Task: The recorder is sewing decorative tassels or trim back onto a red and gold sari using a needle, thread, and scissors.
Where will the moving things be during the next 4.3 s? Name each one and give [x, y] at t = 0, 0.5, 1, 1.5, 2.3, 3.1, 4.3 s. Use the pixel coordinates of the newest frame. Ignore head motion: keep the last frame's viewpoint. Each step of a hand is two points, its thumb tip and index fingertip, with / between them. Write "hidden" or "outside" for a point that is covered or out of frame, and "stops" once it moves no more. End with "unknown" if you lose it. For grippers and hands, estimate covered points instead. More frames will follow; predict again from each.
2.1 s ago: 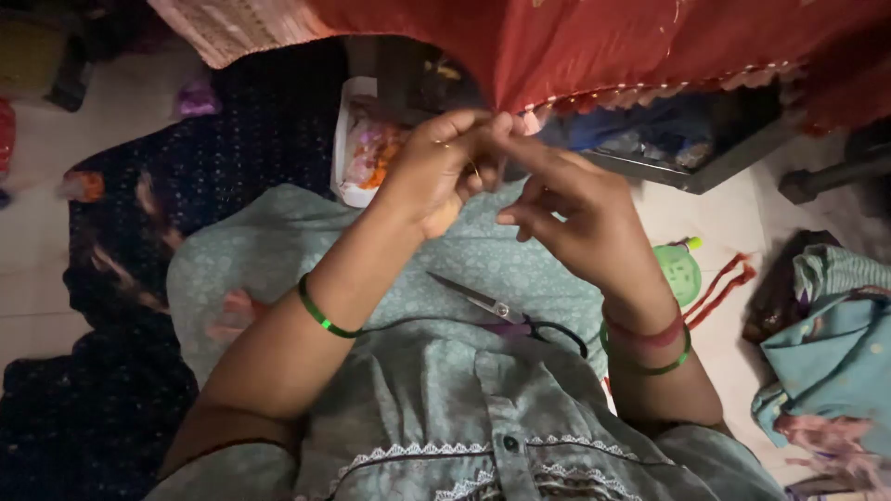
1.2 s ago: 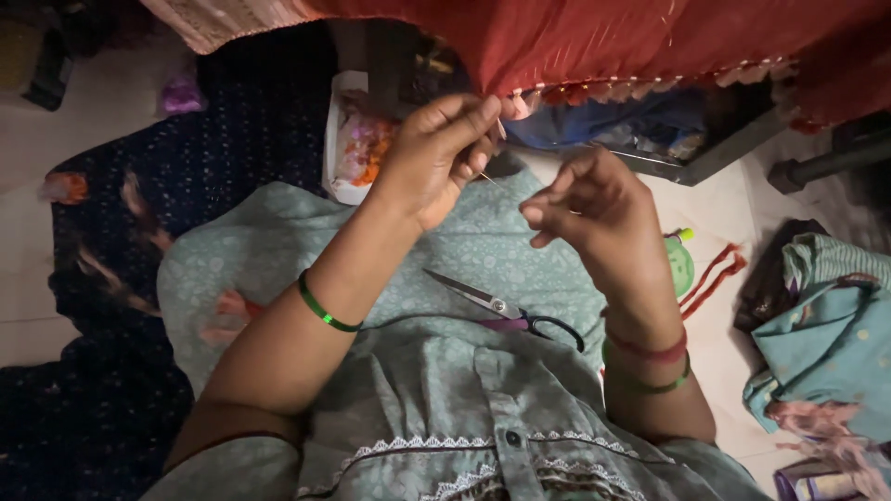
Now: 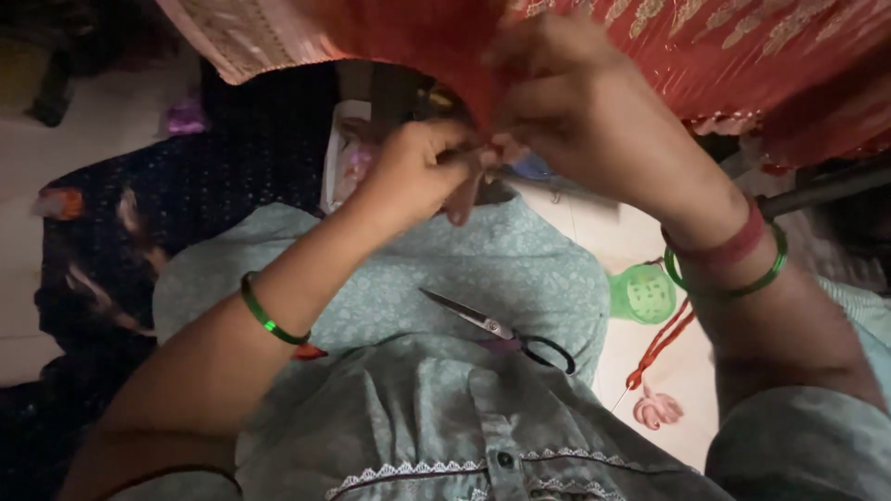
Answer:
red and gold sari: [501, 35] [462, 36] [539, 61] [613, 55] [564, 60] [568, 54] [550, 61]
needle with pink thread bundle: [464, 192] [480, 177] [466, 180] [495, 174] [500, 173] [509, 167] hidden
left hand: [490, 156]/[483, 174] [469, 139]/[474, 126] [473, 147]/[473, 137] [470, 157]/[468, 148] [489, 151]/[486, 139] [508, 148]/[503, 142] [505, 169]/[497, 163]
right hand: [498, 147]/[504, 120] [483, 98]/[496, 97] [531, 158]/[524, 134] [485, 107]/[484, 102] [557, 173]/[540, 162] [527, 140]/[531, 136] [507, 140]/[524, 144]

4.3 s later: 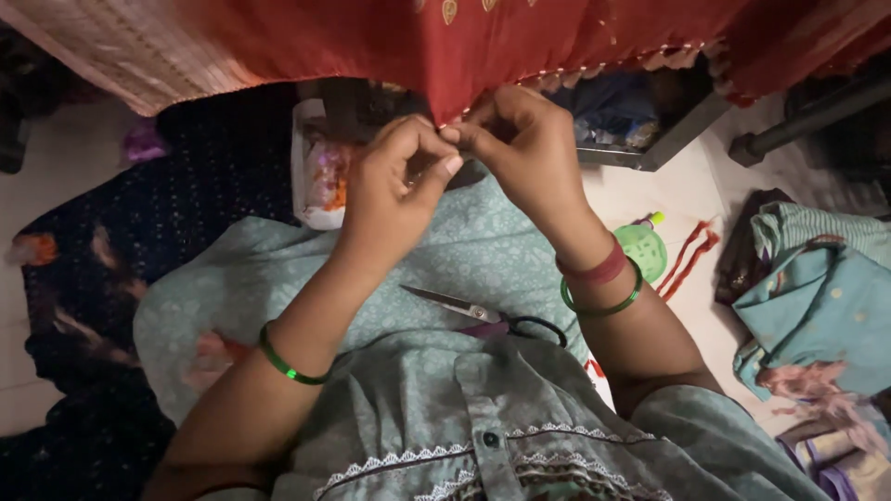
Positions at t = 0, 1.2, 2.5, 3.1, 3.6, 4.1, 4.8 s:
red and gold sari: [480, 42] [469, 49] [477, 45] [460, 33] [442, 31] [486, 47] [465, 38]
left hand: [453, 160]/[443, 155] [439, 156]/[436, 155] [449, 175]/[452, 166] [441, 173]/[441, 168] [469, 190]/[467, 182] [484, 194]/[471, 182] [422, 146]/[413, 142]
right hand: [453, 129]/[471, 130] [463, 161]/[461, 144] [486, 147]/[453, 124] [466, 114]/[476, 120] [460, 98]/[478, 89] [481, 171]/[481, 171] [475, 151]/[459, 139]

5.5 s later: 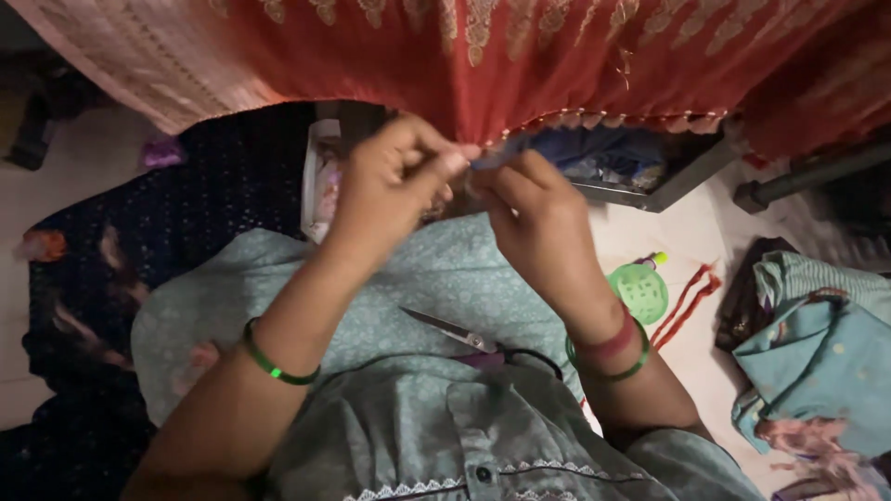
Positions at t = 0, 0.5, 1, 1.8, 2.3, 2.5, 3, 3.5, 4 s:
red and gold sari: hidden hidden hidden [590, 45] [539, 41] [527, 40] [506, 38] [493, 25] [529, 6]
black-handled scissors: [487, 345] [487, 345] [487, 345] [487, 345] [478, 324] [502, 336] [564, 295] [530, 223] [598, 210]
needle with pink thread bundle: [459, 195] [459, 195] [459, 195] [459, 195] [433, 184] [431, 138] [442, 111] [440, 134] hidden
left hand: [456, 158]/[452, 157] [446, 159]/[446, 159] [466, 167]/[464, 171] [430, 153]/[420, 153] [427, 163]/[420, 166] [435, 156]/[427, 158] [430, 100]/[424, 101] [421, 141]/[412, 135] [468, 83]/[466, 96]
right hand: [487, 193]/[478, 182] [476, 167]/[472, 128] [497, 168]/[489, 156] [499, 167]/[506, 170] [515, 341]/[503, 324] [552, 398]/[552, 373] [582, 347]/[579, 337] [552, 273]/[563, 272] [605, 269]/[624, 254]

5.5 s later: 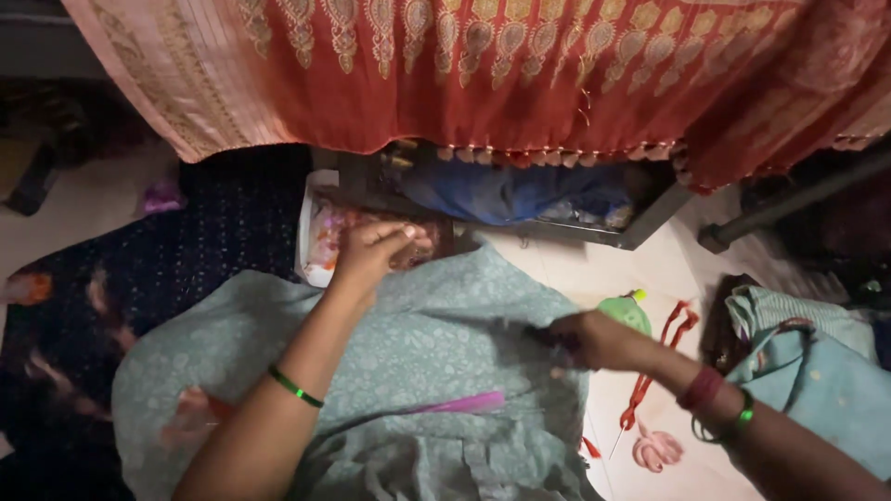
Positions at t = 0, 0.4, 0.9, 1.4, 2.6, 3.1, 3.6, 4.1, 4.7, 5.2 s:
red and gold sari: [480, 72] [480, 72] [480, 72] [480, 72] [488, 140] [446, 158] [466, 161] [467, 163] [454, 125] [445, 112]
black-handled scissors: [536, 334] [489, 346] stops
needle with pink thread bundle: [415, 245] [444, 272] [432, 246] [539, 219] [457, 261] [444, 253] [441, 255] [438, 254] [455, 240] [433, 222]
left hand: [411, 230]/[421, 232] [430, 236]/[448, 238] [423, 277]/[418, 224] [416, 251]/[411, 224] [414, 205]/[423, 197] [420, 228]/[424, 215] [420, 227]/[421, 220] [420, 227]/[423, 222] [429, 210]/[435, 236] [417, 201]/[411, 234]
right hand: [555, 372]/[543, 336] [458, 345]/[445, 304] [441, 252]/[442, 245] [578, 183]/[585, 185] [456, 219]/[451, 222] [455, 230]/[448, 238] [454, 229]/[448, 236] [452, 231]/[445, 232] [490, 244]/[490, 231] [453, 220]/[450, 223]

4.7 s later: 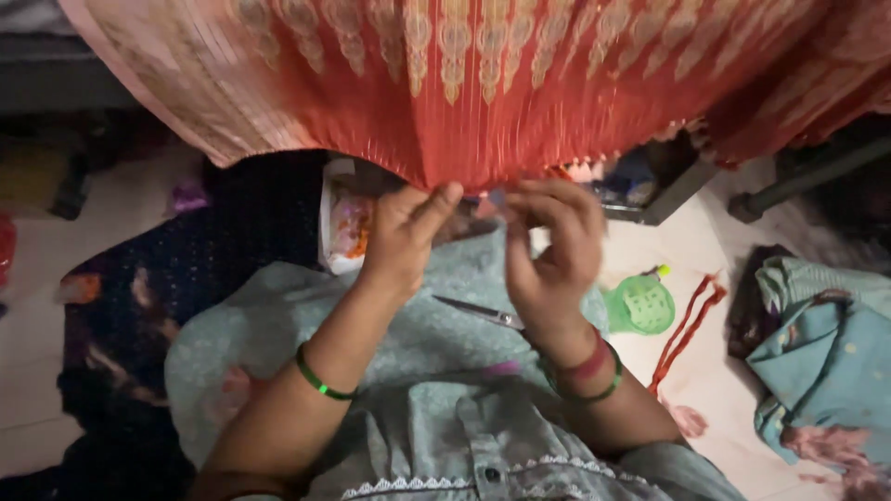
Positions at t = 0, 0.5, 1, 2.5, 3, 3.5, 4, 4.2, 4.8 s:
red and gold sari: [480, 81] [485, 68] [462, 100] hidden hidden [503, 93] [513, 81] [507, 82] [481, 86]
pink comb: [501, 369] [501, 369] [501, 369] [501, 369] [424, 382] [520, 167] [522, 176] [499, 208] [467, 369]
needle with pink thread bundle: [480, 209] [460, 191] [493, 133] [463, 186] [428, 187] [433, 204] [439, 168] [433, 176] [422, 176]
left hand: [454, 182]/[460, 209] [442, 174]/[437, 207] [438, 175]/[444, 197] [448, 175]/[449, 184] [446, 169]/[454, 180] [445, 146]/[452, 152] [444, 146]/[455, 159] [438, 142]/[448, 152] [417, 131]/[434, 139]
right hand: [516, 214]/[516, 199] [479, 190]/[475, 192] [557, 82]/[575, 82] [460, 192]/[444, 199] [450, 389]/[434, 363] [529, 186]/[514, 169] [522, 189]/[508, 173] [517, 218]/[495, 198] [537, 364]/[524, 328]

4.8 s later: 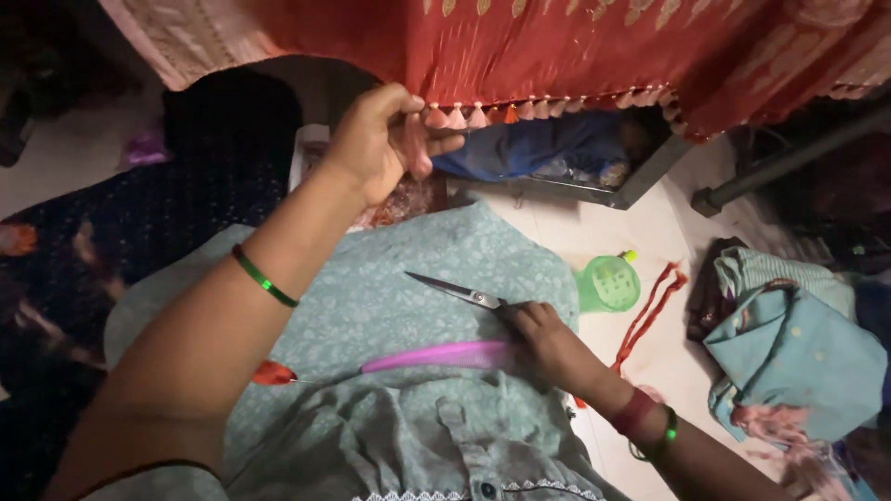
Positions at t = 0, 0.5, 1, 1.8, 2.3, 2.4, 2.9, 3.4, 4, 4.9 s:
red and gold sari: [487, 49] [524, 36] [531, 40] [531, 36] [523, 18] [519, 16] [482, 3] outside outside [484, 72]
black-handled scissors: [490, 302] [573, 311] [650, 205] [657, 202] [553, 325] [525, 344] [495, 343] stops
needle with pink thread bundle: [416, 145] [444, 121] [443, 126] [441, 136] [419, 121] [421, 131] [434, 156] [453, 175] [446, 164] [418, 156]
left hand: [414, 96]/[431, 106] [491, 74]/[478, 87] [514, 108]/[496, 116] [500, 110]/[488, 121] [430, 63]/[424, 106] [437, 81]/[425, 114] [433, 135]/[435, 141] [289, 105]/[294, 90] [438, 134]/[447, 146] [424, 111]/[413, 124]
right hand: [518, 352]/[507, 315] [596, 346]/[582, 319] [672, 254]/[676, 246] [666, 255]/[670, 223] [565, 370]/[563, 338] [543, 388]/[532, 353] [449, 144]/[438, 131] [458, 147]/[451, 158] [454, 153]/[456, 127] [425, 248]/[426, 228]

